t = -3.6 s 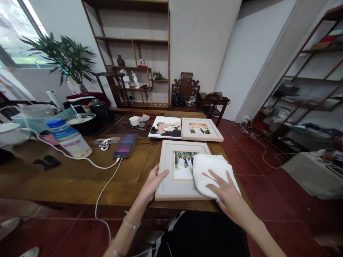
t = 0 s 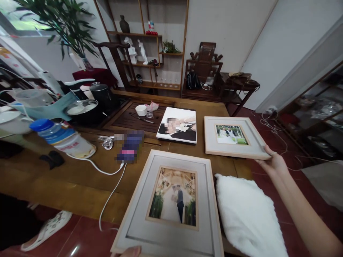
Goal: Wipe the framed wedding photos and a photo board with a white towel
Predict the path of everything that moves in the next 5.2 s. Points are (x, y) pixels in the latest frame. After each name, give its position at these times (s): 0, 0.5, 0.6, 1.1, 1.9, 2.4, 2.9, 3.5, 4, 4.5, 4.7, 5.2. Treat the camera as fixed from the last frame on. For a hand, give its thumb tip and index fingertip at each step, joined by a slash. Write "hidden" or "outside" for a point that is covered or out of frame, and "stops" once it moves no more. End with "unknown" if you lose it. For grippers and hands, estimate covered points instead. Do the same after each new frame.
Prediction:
white towel: (249, 216) (249, 216) (249, 216) (249, 216) (248, 212) (255, 209) (254, 211) (256, 211) (258, 209) (257, 213) (259, 211) (233, 168)
framed wedding photo with green garden scene: (232, 135) (220, 131) stops
framed wedding photo with golden arch scene: hidden hidden hidden (176, 185) (178, 182) (183, 186) (190, 195) (191, 194) (195, 191) (196, 191) (198, 189) (199, 189)
right hand: (266, 141)/(257, 147) (242, 140)/(242, 139) (242, 141)/(241, 139) (248, 227)/(246, 201) (242, 234)/(231, 226) (242, 226)/(239, 219) (244, 228)/(238, 213) (247, 230)/(240, 222) (247, 226)/(243, 226) (247, 229)/(242, 228) (252, 227)/(251, 230) (241, 193)/(227, 183)

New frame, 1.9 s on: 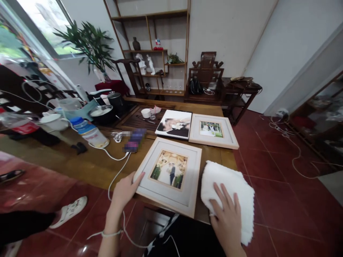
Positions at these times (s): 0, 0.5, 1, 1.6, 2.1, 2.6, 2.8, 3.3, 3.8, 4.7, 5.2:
white towel: (227, 196) (232, 193) (231, 194) (233, 195) (235, 193) (234, 196) (236, 196) (217, 159) (220, 165) (214, 205) (212, 155)
framed wedding photo with golden arch scene: (169, 169) (173, 171) (177, 175) (176, 175) (180, 173) (181, 174) (183, 173) (183, 172) (188, 179) (188, 177) (190, 177)
left hand: (142, 174)/(139, 178) (145, 175)/(142, 182) (153, 172)/(151, 158) (154, 170)/(157, 158) (156, 169)/(164, 159) (159, 165)/(166, 157) (159, 166)/(169, 159) (161, 169)/(172, 160) (165, 174)/(174, 165) stops
right hand: (217, 211)/(208, 204) (219, 204)/(215, 198) (221, 207)/(214, 193) (222, 208)/(217, 201) (222, 205)/(218, 203) (221, 206)/(217, 204) (226, 205)/(225, 207) (219, 178)/(209, 170) (222, 183)/(209, 168) (213, 232)/(192, 208) (211, 174)/(199, 161)

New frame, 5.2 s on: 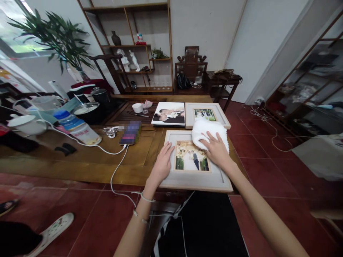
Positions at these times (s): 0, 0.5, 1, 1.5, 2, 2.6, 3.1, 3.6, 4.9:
white towel: (210, 135) (213, 167) (212, 141) (211, 163) (211, 143) (212, 142) (213, 162) (213, 135) (210, 149)
left hand: (168, 156)/(176, 147) (168, 158)/(177, 147) (169, 156)/(177, 146) (169, 157)/(177, 148) (168, 155)/(178, 146) (172, 154)/(178, 146) stops
right hand: (211, 150)/(199, 142) (225, 189)/(202, 178) (213, 156)/(200, 148) (221, 184)/(200, 172) (212, 157)/(198, 150) (213, 157)/(200, 148) (213, 181)/(196, 171) (212, 149)/(201, 139) (210, 165)/(195, 157)

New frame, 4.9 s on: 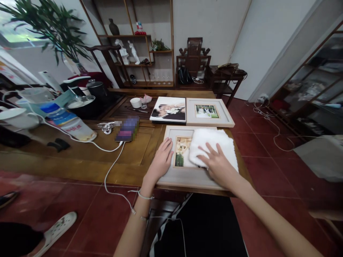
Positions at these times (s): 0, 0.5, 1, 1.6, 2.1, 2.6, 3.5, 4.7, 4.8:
white towel: (212, 148) (213, 147) (209, 136) (209, 136) (209, 135) (213, 178) (210, 174) (210, 145) (211, 136)
left hand: (173, 151)/(175, 142) (173, 152)/(176, 142) (173, 151)/(177, 142) (174, 133)/(179, 128) (177, 142)/(180, 134) (173, 143)/(179, 135) stops
right hand: (212, 166)/(196, 157) (213, 164)/(197, 152) (209, 149)/(195, 141) (210, 151)/(195, 143) (210, 150)/(195, 143) (226, 203)/(195, 193) (220, 196)/(192, 186) (210, 162)/(194, 152) (209, 149)/(196, 139)

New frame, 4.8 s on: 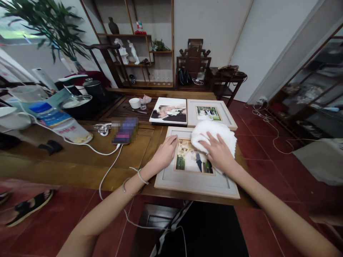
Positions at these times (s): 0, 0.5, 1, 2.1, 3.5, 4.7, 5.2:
white towel: (213, 139) (217, 174) (213, 132) (205, 133) (193, 166) (201, 134) (231, 132)
right hand: (212, 153)/(198, 142) (216, 194)/(193, 182) (210, 144)/(197, 135) (202, 146)/(189, 140) (186, 191)/(172, 179) (205, 145)/(190, 141) (226, 127)/(228, 127)

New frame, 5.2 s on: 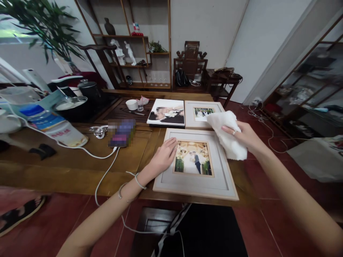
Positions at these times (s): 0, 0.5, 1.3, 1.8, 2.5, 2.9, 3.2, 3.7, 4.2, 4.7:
white towel: (228, 133) (238, 107) (218, 175) (212, 146) (214, 136) (220, 176) (212, 170) (210, 140) (211, 162) (213, 148)
right hand: (223, 128)/(225, 129) (239, 128)/(226, 120) (222, 201)/(198, 184) (213, 160)/(197, 151) (215, 151)/(200, 141) (220, 191)/(197, 179) (220, 193)/(193, 179) (209, 156)/(193, 147) (217, 184)/(193, 171) (211, 165)/(195, 155)

